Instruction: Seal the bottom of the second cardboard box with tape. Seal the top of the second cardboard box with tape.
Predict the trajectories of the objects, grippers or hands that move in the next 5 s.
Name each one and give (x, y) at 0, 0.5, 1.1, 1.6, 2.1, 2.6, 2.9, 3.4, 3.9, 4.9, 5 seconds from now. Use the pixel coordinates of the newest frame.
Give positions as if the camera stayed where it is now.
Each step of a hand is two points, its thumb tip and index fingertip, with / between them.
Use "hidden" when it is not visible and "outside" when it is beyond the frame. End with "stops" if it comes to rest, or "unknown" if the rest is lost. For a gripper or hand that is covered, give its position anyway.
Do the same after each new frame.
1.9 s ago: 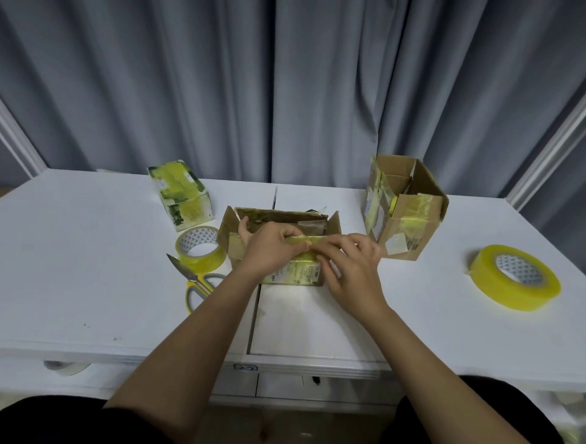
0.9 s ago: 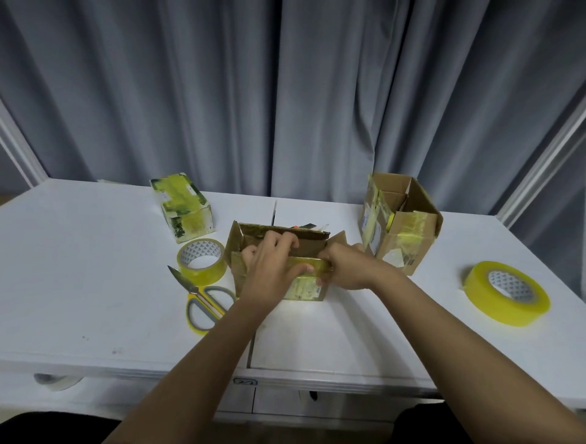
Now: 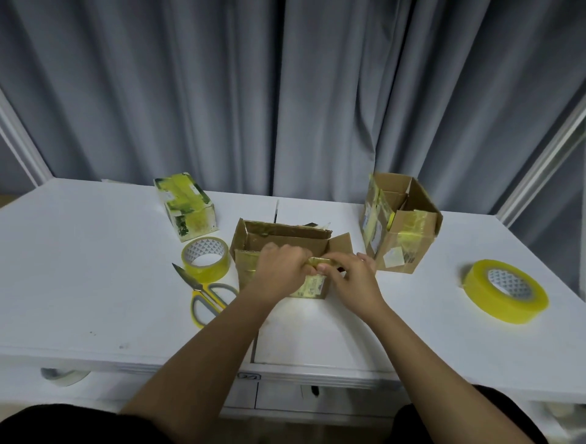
small taped cardboard box: (287, 260) (285, 261) (275, 261) (270, 261) (284, 262) (285, 267) (285, 267) (282, 267) (283, 268) (278, 263) (275, 263)
left hand: (320, 260)/(305, 266) (311, 270)/(304, 267) (254, 254)/(223, 215) (250, 264)/(237, 232) (276, 252)/(238, 203) (276, 250)/(281, 239) (279, 257)/(278, 237) (276, 255)/(267, 232) (279, 246)/(265, 221) (238, 234)/(243, 213) (211, 241)/(216, 221)
right hand: (321, 261)/(317, 259) (333, 238)/(312, 238) (322, 231)/(307, 224) (313, 260)/(299, 258) (301, 263)/(322, 207) (312, 261)/(325, 251) (318, 253)/(323, 248) (302, 251)/(310, 233) (309, 250)/(315, 234) (306, 234)/(316, 212) (292, 247)/(288, 229)

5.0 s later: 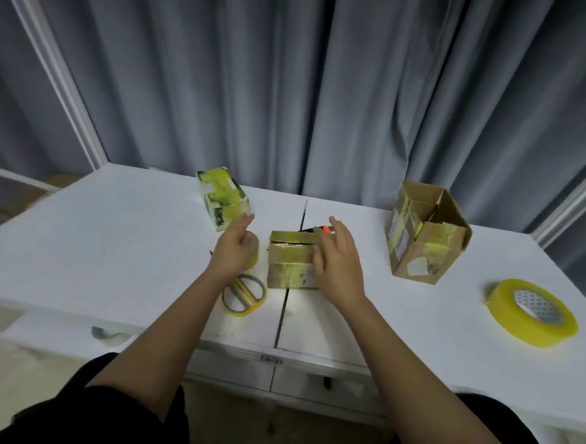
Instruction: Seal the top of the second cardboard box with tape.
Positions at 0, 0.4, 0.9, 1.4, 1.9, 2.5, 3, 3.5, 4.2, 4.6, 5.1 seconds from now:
small yellow tape roll: (248, 250) (225, 251) (194, 265) (149, 317) outside (112, 437) (131, 387) (107, 322) (51, 284) (127, 285) (253, 329)
yellow-handled scissors: (235, 284) (229, 285) (228, 294) (221, 315) (242, 326) (231, 358) (232, 350) (233, 314) (196, 266) stops
left hand: (246, 235)/(252, 216) (217, 265)/(231, 241) (217, 271)/(211, 273) (202, 293)/(183, 297) (177, 334)/(206, 331) (165, 356)/(189, 352) (169, 337)/(184, 339) (151, 289)/(167, 284) (102, 266)/(113, 256) (183, 269)/(181, 259) (249, 248)/(249, 256)
right hand: (320, 247)/(318, 230) (231, 284)/(237, 285) (231, 299)/(233, 282) (225, 329)/(228, 305) (237, 364)/(251, 323) (224, 408)/(244, 358) (224, 405)/(244, 345) (222, 363)/(245, 319) (182, 277)/(202, 261) (188, 273)/(178, 269) (279, 284)/(268, 285)

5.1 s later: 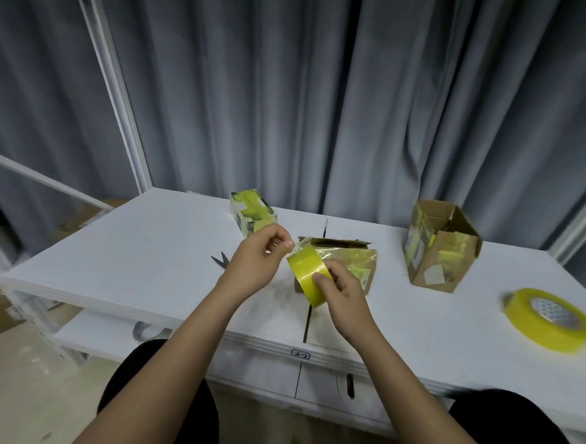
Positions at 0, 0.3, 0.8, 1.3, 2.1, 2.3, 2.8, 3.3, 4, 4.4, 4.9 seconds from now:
small taped cardboard box: (341, 264) (341, 264) (341, 264) (341, 264) (341, 264) (341, 264) (341, 264) (335, 276) stops
small yellow tape roll: (310, 275) (330, 274) (330, 273) (328, 276) (348, 285) (378, 289) (386, 233) (362, 231) (342, 242) (341, 244) (338, 244)
left hand: (290, 242)/(291, 246) (298, 238)/(303, 245) (310, 233)/(309, 234) (302, 231)/(302, 241) (337, 228)/(330, 235) (347, 227)/(342, 234) (294, 218)/(291, 212) (314, 260)/(314, 248) (312, 258)/(307, 239) (312, 242)/(309, 236) (275, 232)/(284, 229)
right hand: (314, 273)/(307, 270) (332, 267)/(327, 269) (329, 265)/(326, 270) (324, 256)/(330, 274) (365, 271)/(365, 264) (366, 266)/(371, 260) (365, 214)/(370, 220) (339, 215)/(343, 218) (326, 218)/(328, 221) (323, 221)/(325, 225) (319, 222)/(320, 226)

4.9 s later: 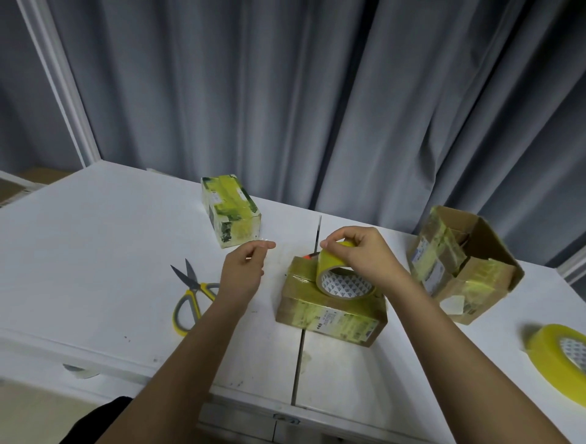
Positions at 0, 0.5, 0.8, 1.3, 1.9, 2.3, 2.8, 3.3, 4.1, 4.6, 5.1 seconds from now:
small taped cardboard box: (331, 305) (331, 305) (331, 305) (331, 305) (331, 305) (331, 305) (336, 306) (338, 306) (301, 316) stops
small yellow tape roll: (345, 271) (334, 267) (332, 269) (332, 270) (331, 271) (331, 270) (333, 272) (334, 270) (346, 295) (344, 296) (382, 292)
left hand: (258, 244)/(272, 242) (263, 265)/(269, 266) (262, 266)/(265, 270) (273, 273)/(276, 274) (280, 275)/(271, 274) (273, 253)/(285, 244) (294, 299)/(304, 285) (325, 313)/(302, 249) (289, 334)/(275, 275) (312, 341)/(301, 272) (315, 340)/(302, 273)
right hand: (321, 238)/(322, 243) (323, 232)/(334, 238) (325, 235)/(336, 248) (324, 234)/(338, 247) (323, 233)/(338, 247) (323, 235)/(338, 248) (323, 234)/(337, 248) (340, 232)/(337, 247) (327, 261)/(332, 276) (321, 263)/(335, 276) (356, 261)/(375, 278)

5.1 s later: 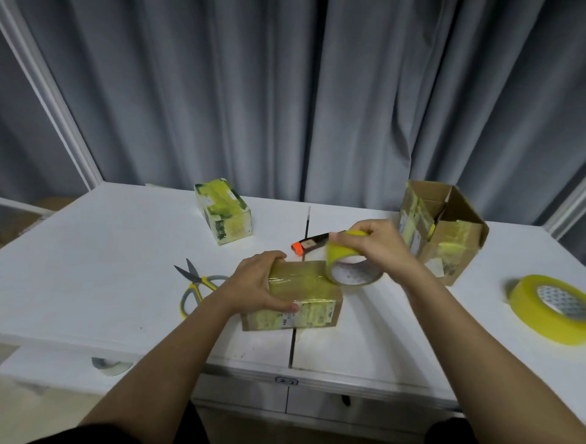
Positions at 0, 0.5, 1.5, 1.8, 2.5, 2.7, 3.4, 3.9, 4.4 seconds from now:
small taped cardboard box: (293, 296) (294, 295) (293, 294) (292, 294) (293, 294) (295, 293) (295, 252) stops
small yellow tape roll: (353, 259) (370, 275) (364, 292) (365, 292) (365, 295) (364, 294) (317, 300) (314, 298) (309, 310)
left hand: (301, 308)/(288, 255) (299, 306)/(288, 257) (306, 288)/(287, 248) (297, 270)/(279, 245) (321, 288)/(308, 253) (299, 303)/(283, 260) (279, 245)/(286, 230) (294, 258)/(304, 247) (284, 261)/(279, 269)
right hand: (328, 235)/(347, 248) (332, 254)/(367, 260) (331, 264)/(358, 276) (331, 265)/(359, 276) (333, 265)/(359, 278) (333, 264)/(361, 277) (321, 304)/(319, 278) (321, 288)/(316, 273) (308, 297)/(312, 274)

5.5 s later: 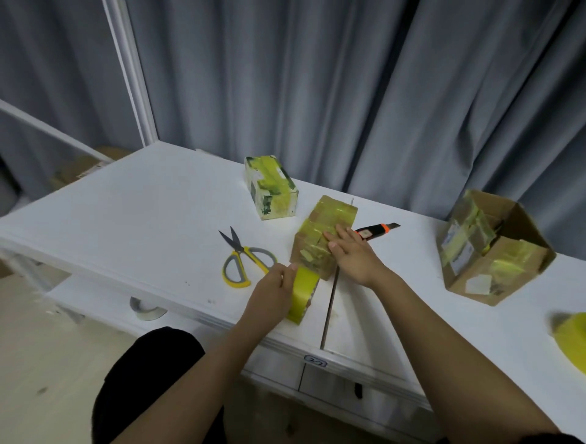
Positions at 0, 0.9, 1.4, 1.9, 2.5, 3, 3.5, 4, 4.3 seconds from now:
small yellow tape roll: (300, 294) (300, 290) (300, 290) (300, 290) (303, 291) (298, 291) (286, 298) stops
yellow-handled scissors: (242, 254) (237, 254) (244, 234) (343, 216) (327, 213) (314, 224) (328, 216) (360, 301) (348, 299)
left hand: (293, 264)/(287, 284) (240, 279)/(235, 260) (234, 258)/(228, 241) (322, 260)/(317, 221) (318, 276)/(305, 268) (295, 275)/(298, 279) (280, 274)/(283, 275) stops
right hand: (331, 240)/(324, 230) (330, 241)/(324, 229) (282, 225)/(273, 236) (334, 213)/(321, 229) (325, 230)/(337, 230) (315, 236)/(324, 216) (329, 226)/(331, 225) (351, 302)/(372, 329) (333, 302)/(358, 316)

